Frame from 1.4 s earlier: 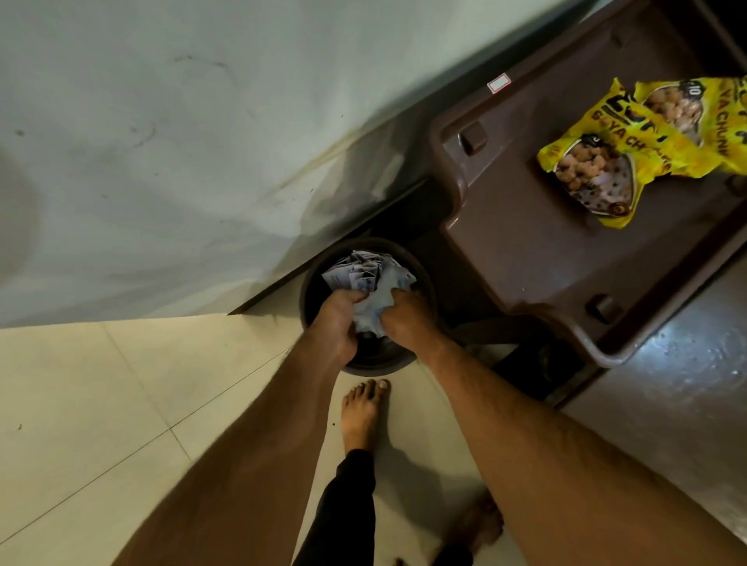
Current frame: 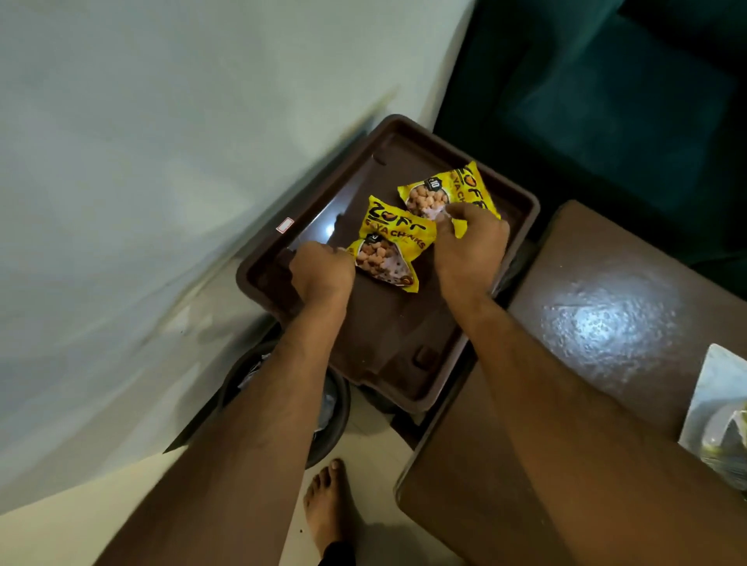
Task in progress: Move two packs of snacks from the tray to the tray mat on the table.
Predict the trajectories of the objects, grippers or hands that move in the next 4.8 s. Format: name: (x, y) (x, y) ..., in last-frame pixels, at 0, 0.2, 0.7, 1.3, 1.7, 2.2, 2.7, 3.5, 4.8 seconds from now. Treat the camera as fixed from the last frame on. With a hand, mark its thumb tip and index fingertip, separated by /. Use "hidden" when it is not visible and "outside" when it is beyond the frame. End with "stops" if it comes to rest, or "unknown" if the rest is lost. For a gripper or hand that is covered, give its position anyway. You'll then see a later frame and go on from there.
yellow soya chunks packet: (391, 243) (391, 242) (391, 242) (402, 247) (394, 267) (393, 294) (401, 295) (401, 295) (422, 278)
yellow soya chunks packet: (448, 196) (448, 196) (448, 196) (448, 196) (448, 196) (448, 196) (445, 205) (422, 209) (379, 206)
left hand: (337, 248)/(332, 256) (345, 247)/(350, 247) (330, 238)/(336, 234) (370, 258)/(367, 264) (359, 272)/(352, 273) (343, 263)/(336, 255) (402, 212)/(393, 212) (380, 215)/(377, 215) (368, 219)/(369, 208)
right hand: (443, 211)/(449, 205) (413, 205)/(411, 204) (440, 213)/(435, 218) (451, 224)/(446, 230) (448, 245)/(445, 248) (438, 250)/(439, 254) (492, 178)/(492, 178) (494, 187)/(491, 186) (429, 262)/(449, 234)

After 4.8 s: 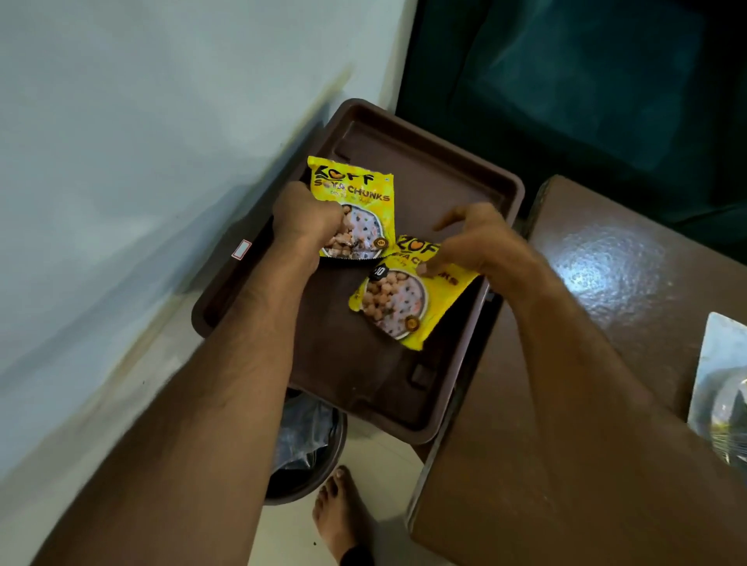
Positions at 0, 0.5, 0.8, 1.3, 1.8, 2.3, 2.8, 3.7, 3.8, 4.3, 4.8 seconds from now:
yellow soya chunks packet: (411, 288) (429, 270) (426, 269) (431, 271) (531, 279) outside outside outside outside outside outside
yellow soya chunks packet: (351, 210) (332, 251) (329, 261) (331, 276) (402, 268) (706, 358) outside outside outside outside outside
left hand: (341, 228)/(341, 215) (319, 270)/(314, 254) (322, 277)/(319, 261) (332, 268)/(323, 263) (393, 256)/(386, 247) (685, 336)/(673, 328) outside outside outside outside/(741, 387) outside/(746, 384)
right hand: (417, 270)/(435, 233) (418, 254)/(468, 217) (410, 270)/(467, 227) (422, 279)/(442, 249) (516, 277)/(541, 261) outside outside outside outside outside outside

